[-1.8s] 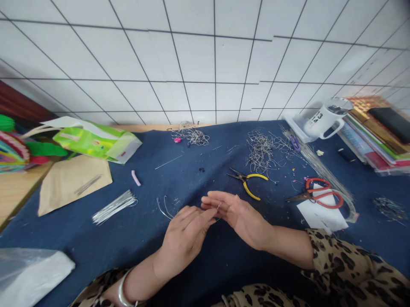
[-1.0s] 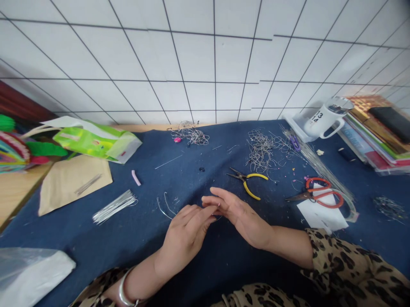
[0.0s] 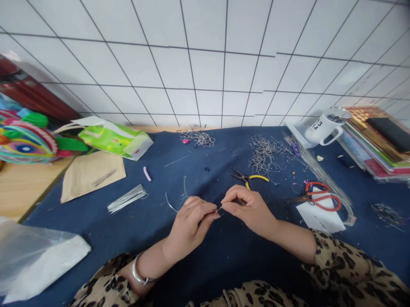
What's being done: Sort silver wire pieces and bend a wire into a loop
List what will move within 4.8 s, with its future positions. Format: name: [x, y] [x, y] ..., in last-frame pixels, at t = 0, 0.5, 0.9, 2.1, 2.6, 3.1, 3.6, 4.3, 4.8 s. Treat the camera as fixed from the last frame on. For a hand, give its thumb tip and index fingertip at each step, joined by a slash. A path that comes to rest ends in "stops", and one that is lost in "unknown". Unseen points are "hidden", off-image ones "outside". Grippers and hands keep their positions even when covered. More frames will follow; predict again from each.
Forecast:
thin silver wire with hooked end: [187, 196] [189, 190] [172, 185] [173, 195] [173, 198] stops
left hand: [216, 216]/[218, 211] [211, 212]/[217, 211] [203, 200]/[209, 196] [208, 211]/[215, 206] [208, 210]/[216, 208] [208, 210]/[216, 207] [208, 210]/[217, 205] stops
right hand: [225, 205]/[224, 206] [223, 208]/[218, 206] [210, 226]/[208, 224] [221, 202]/[224, 206] [219, 203]/[223, 206] [220, 202]/[223, 205] [221, 201]/[222, 206] [220, 203]/[220, 204] [221, 205]/[218, 203]

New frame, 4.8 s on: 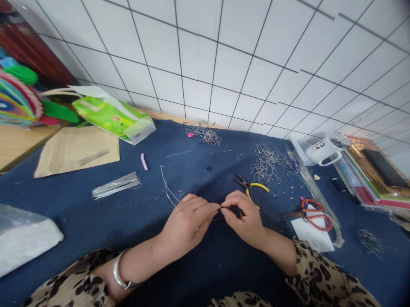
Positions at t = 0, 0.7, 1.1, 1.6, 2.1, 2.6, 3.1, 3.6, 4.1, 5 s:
thin silver wire with hooked end: [176, 199] [182, 197] [188, 189] [175, 201] [177, 201] [180, 202] stops
left hand: [211, 213]/[222, 208] [216, 219]/[224, 218] [216, 215]/[225, 211] [213, 214]/[222, 210] [213, 214]/[219, 209] [216, 216]/[222, 210] [212, 216]/[223, 214] [210, 219]/[220, 222] [209, 219]/[221, 222] [212, 222]/[215, 225]
right hand: [226, 210]/[224, 208] [227, 214]/[228, 218] [232, 212]/[234, 215] [278, 183]/[279, 187] [285, 186]/[286, 188] [287, 184]/[286, 185] [230, 213]/[231, 216] [232, 212]/[232, 213] [232, 213]/[232, 215] [228, 217]/[225, 219]

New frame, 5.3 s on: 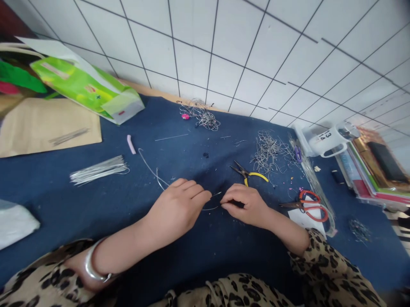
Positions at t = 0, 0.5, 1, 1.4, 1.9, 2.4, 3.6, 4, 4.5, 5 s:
thin silver wire with hooked end: [165, 182] [164, 184] [169, 187] [171, 188] [171, 190] [171, 190] [155, 177] [155, 176] [150, 146] [148, 145]
left hand: [202, 200]/[210, 201] [204, 199]/[208, 199] [208, 205]/[213, 207] [209, 208]/[213, 210] [209, 209]/[214, 212] [209, 208]/[213, 211] [199, 189]/[205, 186] [200, 185]/[205, 182] [222, 171]/[226, 169] [215, 168]/[219, 172]
right hand: [224, 205]/[221, 207] [210, 217]/[210, 215] [230, 190]/[233, 197] [226, 196]/[228, 198] [226, 197]/[228, 199] [226, 196]/[227, 199] [221, 214]/[219, 213] [220, 212]/[221, 215] [238, 185]/[239, 188] [239, 149]/[243, 158]

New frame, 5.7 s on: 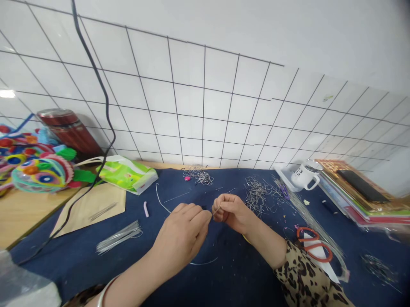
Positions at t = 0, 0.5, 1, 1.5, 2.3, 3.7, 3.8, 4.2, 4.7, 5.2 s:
thin silver wire with hooked end: [170, 212] [168, 212] [169, 211] [168, 211] [170, 212] [170, 211] [172, 212] [172, 212] [172, 212] [159, 215]
left hand: [206, 220]/[209, 225] [206, 219]/[207, 225] [205, 220]/[206, 226] [205, 222]/[204, 229] [206, 222]/[205, 228] [208, 221]/[210, 215] [208, 222]/[210, 216] [209, 223]/[210, 217] [209, 222]/[212, 218] [203, 221]/[209, 220]
right hand: [220, 206]/[221, 209] [220, 206]/[221, 208] [219, 206]/[220, 209] [219, 208]/[221, 210] [219, 208]/[219, 212] [271, 208]/[272, 211] unknown

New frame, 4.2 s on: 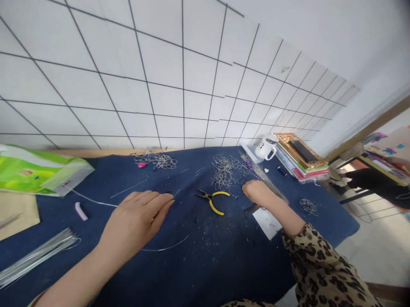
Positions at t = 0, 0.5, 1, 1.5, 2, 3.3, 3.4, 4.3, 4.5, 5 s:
thin silver wire with hooked end: [114, 206] [114, 205] [83, 214] [88, 213] [89, 213] [86, 220] [85, 220] [87, 220] [87, 221] [87, 217]
left hand: [171, 206]/[173, 200] [170, 205]/[174, 200] [157, 206]/[166, 203] [158, 205]/[164, 209] [159, 205]/[166, 206] [159, 204]/[162, 210] [159, 204]/[162, 210] [160, 203]/[162, 209] [159, 202]/[161, 210] [160, 201]/[164, 200]
right hand: [247, 191]/[248, 194] [236, 186]/[235, 188] [170, 180]/[173, 184] [172, 186]/[172, 190] [173, 188]/[173, 190] [171, 186]/[173, 189] [171, 185]/[173, 189] [170, 185]/[173, 188] [170, 186]/[172, 188] [166, 189]/[164, 190]

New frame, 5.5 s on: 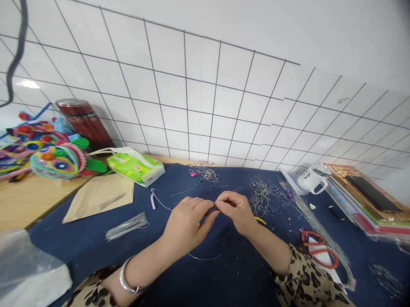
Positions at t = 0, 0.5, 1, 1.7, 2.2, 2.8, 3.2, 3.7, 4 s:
thin silver wire with hooked end: [170, 210] [184, 196] [195, 195] [213, 206] [189, 217] [194, 212] [194, 210] [198, 217] [201, 227]
left hand: [214, 212]/[214, 211] [216, 212]/[215, 210] [213, 211]/[217, 208] [202, 210]/[207, 212] [179, 203]/[187, 203] [162, 199]/[171, 197] [166, 199]/[171, 196] [168, 201]/[173, 205] [181, 207]/[186, 210]
right hand: [218, 203]/[218, 207] [221, 199]/[221, 203] [222, 199]/[222, 203] [221, 203]/[218, 206] [214, 204]/[213, 209] [221, 195]/[220, 198] [222, 194]/[221, 195] [226, 193]/[226, 194] [219, 200]/[219, 202]

